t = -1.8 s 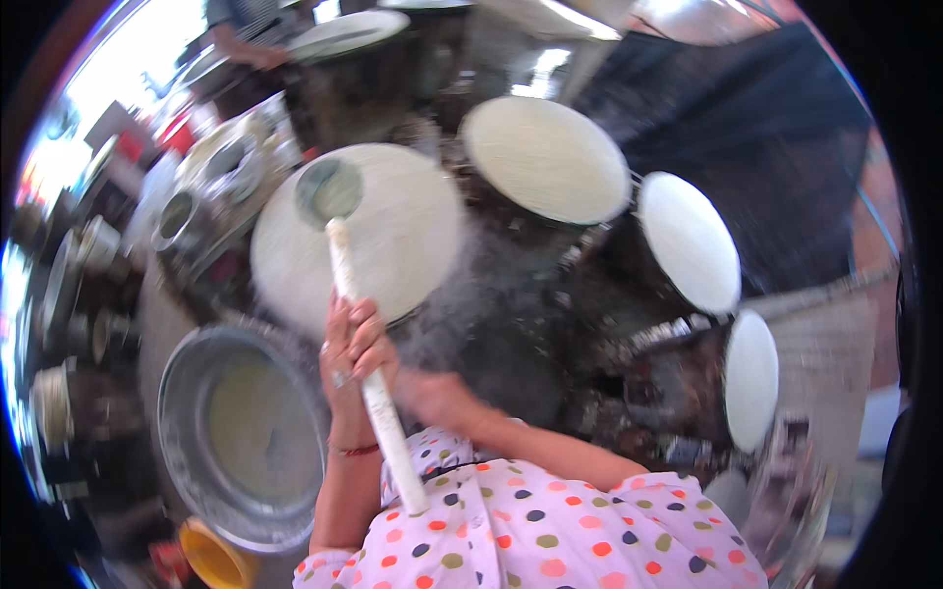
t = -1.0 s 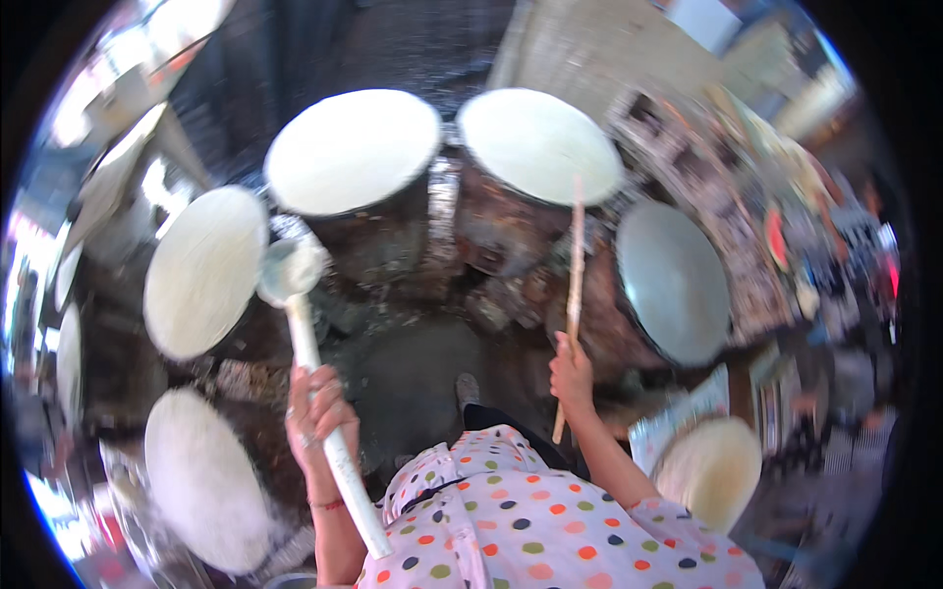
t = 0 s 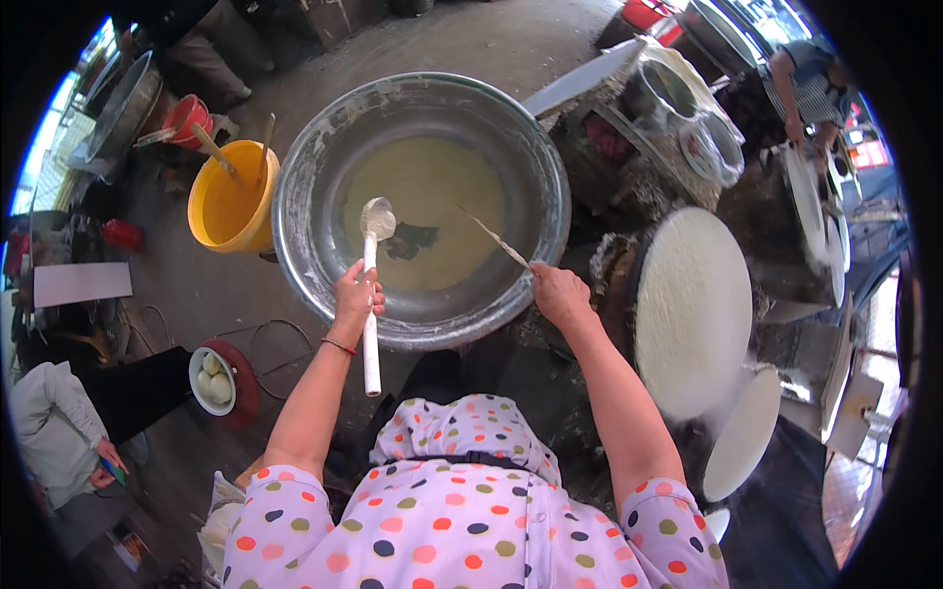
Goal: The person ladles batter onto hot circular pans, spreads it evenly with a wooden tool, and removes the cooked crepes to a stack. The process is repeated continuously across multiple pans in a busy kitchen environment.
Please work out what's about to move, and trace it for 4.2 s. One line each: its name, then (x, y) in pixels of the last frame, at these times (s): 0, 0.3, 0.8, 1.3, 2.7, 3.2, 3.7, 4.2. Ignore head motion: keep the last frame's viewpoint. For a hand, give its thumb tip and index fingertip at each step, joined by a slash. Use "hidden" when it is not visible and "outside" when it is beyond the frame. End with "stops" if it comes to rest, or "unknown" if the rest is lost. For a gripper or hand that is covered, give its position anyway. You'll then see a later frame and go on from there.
metal ladle with white handle: (371, 294) (389, 263) (434, 268) (434, 264) (404, 229) (665, 263) outside outside
wooden spreader stick: (511, 252) (483, 245) (488, 254) (471, 258) (540, 198) (696, 362) outside outside
left hand: (375, 270)/(370, 258) (393, 241)/(391, 232) (425, 243)/(416, 233) (427, 241)/(429, 236) (388, 192)/(403, 210) (661, 243)/(649, 279) outside outside
right hand: (538, 278)/(532, 273) (503, 263)/(500, 265) (515, 273)/(508, 268) (498, 285)/(490, 273) (578, 269)/(577, 240) (665, 404)/(693, 400) outside outside

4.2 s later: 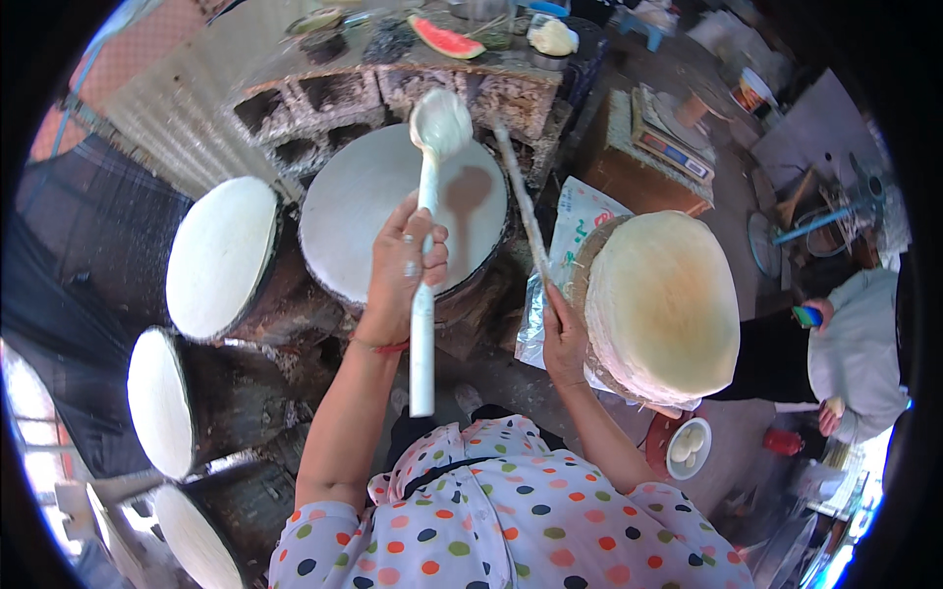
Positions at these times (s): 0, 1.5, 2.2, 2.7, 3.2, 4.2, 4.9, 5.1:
metal ladle with white handle: (426, 250) (349, 227) (325, 234) (310, 243) (294, 260) (303, 326) (307, 342) (308, 352)
wooden spreader stick: (529, 224) (429, 222) (476, 225) (404, 216) (443, 183) (375, 207) (390, 200) (408, 250)
left hand: (426, 216)/(429, 197) (350, 244)/(343, 212) (328, 242)/(322, 219) (311, 245)/(307, 226) (293, 262)/(287, 245) (309, 328)/(288, 318) (313, 344)/(287, 333) (316, 356)/(290, 344)
right hand: (548, 313)/(551, 288) (444, 273)/(453, 255) (473, 258)/(475, 235) (447, 254)/(449, 239) (461, 225)/(460, 211) (429, 214)/(418, 206) (444, 218)/(433, 213) (473, 246)/(459, 237)

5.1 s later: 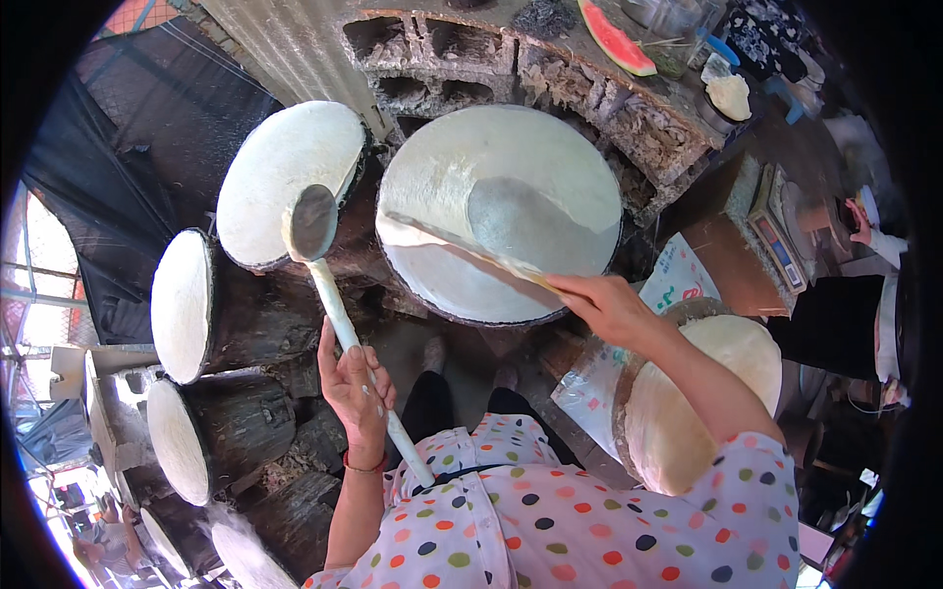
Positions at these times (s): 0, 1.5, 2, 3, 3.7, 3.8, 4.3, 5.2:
metal ladle with white handle: (348, 336) (238, 332) (260, 330) (291, 337) (298, 339) (295, 340) (302, 336) (295, 325)
wooden spreader stick: (494, 259) (381, 298) (482, 338) (543, 322) (570, 287) (593, 264) (593, 297) (514, 287)
left hand: (355, 346)/(332, 317) (234, 347)/(236, 313) (256, 339)/(257, 303) (287, 341)/(284, 306) (294, 347)/(287, 313) (290, 350)/(284, 317) (299, 345)/(294, 311) (288, 333)/(288, 298)
right hand: (563, 286)/(552, 267) (381, 328)/(382, 325) (466, 366)/(460, 358) (539, 368)/(537, 369) (593, 358)/(597, 361) (612, 333)/(615, 336) (584, 329)/(592, 307) (510, 320)/(519, 300)

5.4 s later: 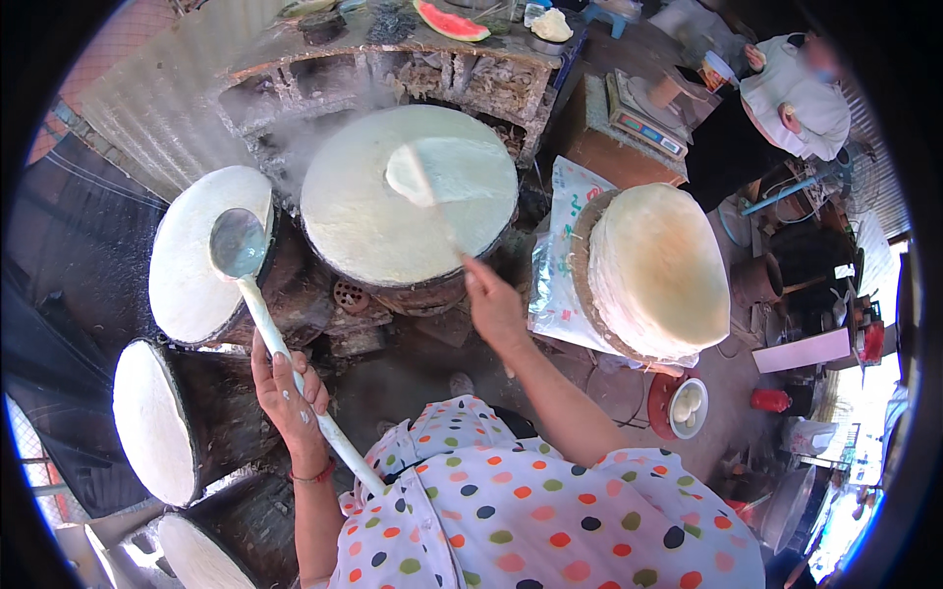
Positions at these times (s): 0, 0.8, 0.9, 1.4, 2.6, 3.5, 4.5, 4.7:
metal ladle with white handle: (278, 350) (387, 279) (397, 287) (398, 282) (294, 351) (182, 481) (168, 509) (169, 505)
wooden spreader stick: (454, 244) (489, 270) (442, 275) (401, 256) (408, 280) (398, 248) (188, 288) (205, 310)
left hand: (276, 354)/(263, 328) (387, 251)/(362, 237) (399, 265)/(371, 249) (393, 256)/(379, 245) (271, 325)/(286, 300) (161, 472)/(162, 464) (153, 511)/(158, 511) (156, 508)/(161, 508)
right hand: (475, 271)/(474, 250) (496, 306)/(490, 286) (456, 307)/(446, 289) (424, 295)/(416, 278) (449, 304)/(446, 285) (373, 322)/(361, 324) (223, 284)/(210, 283) (218, 280)/(211, 281)

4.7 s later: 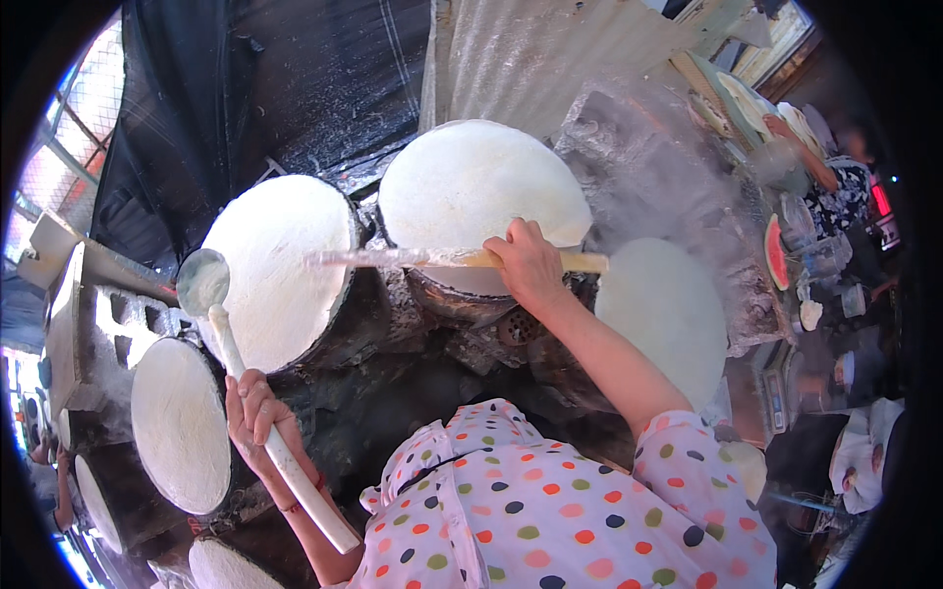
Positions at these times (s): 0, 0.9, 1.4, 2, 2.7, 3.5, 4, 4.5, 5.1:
metal ladle with white handle: (248, 395) (263, 397) (283, 359) (286, 394) (364, 582) outside outside outside outside
wooden spreader stick: (457, 258) (493, 83) (739, 93) hidden outside outside (249, 567) outside outside
thin round crepe: (483, 186) (492, 130) (637, 107) (832, 500) (749, 566) (733, 501) stops
left hand: (223, 380)/(237, 391) (242, 382)/(251, 372) (266, 357)/(281, 329) (272, 346)/(268, 391) (337, 557)/(334, 574) outside/(345, 531) outside outside outside
right hand: (498, 252)/(490, 244) (570, 163)/(572, 158) (719, 151)/(727, 159) unknown

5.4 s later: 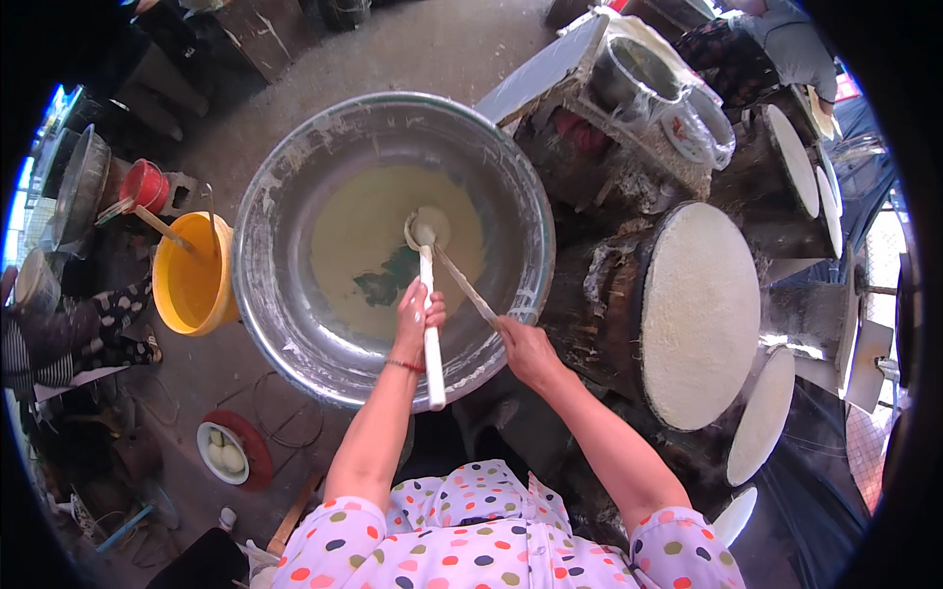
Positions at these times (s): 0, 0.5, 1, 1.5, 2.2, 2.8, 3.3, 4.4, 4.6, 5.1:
metal ladle with white handle: (429, 306) (346, 230) (290, 259) (379, 347) (723, 508) outside outside outside outside outside
wooden spreader stick: (474, 297) (484, 193) (474, 157) (487, 253) (673, 530) outside outside outside outside outside
left hand: (422, 283)/(424, 273) (326, 221)/(341, 177) (263, 211)/(283, 194) (357, 306)/(378, 329) (737, 492)/(724, 516) outside outside outside outside outside
right hand: (503, 331)/(498, 321) (549, 296)/(543, 255) (572, 257)/(560, 219) (565, 325)/(548, 299) (636, 550)/(659, 553) outside outside outside outside outside

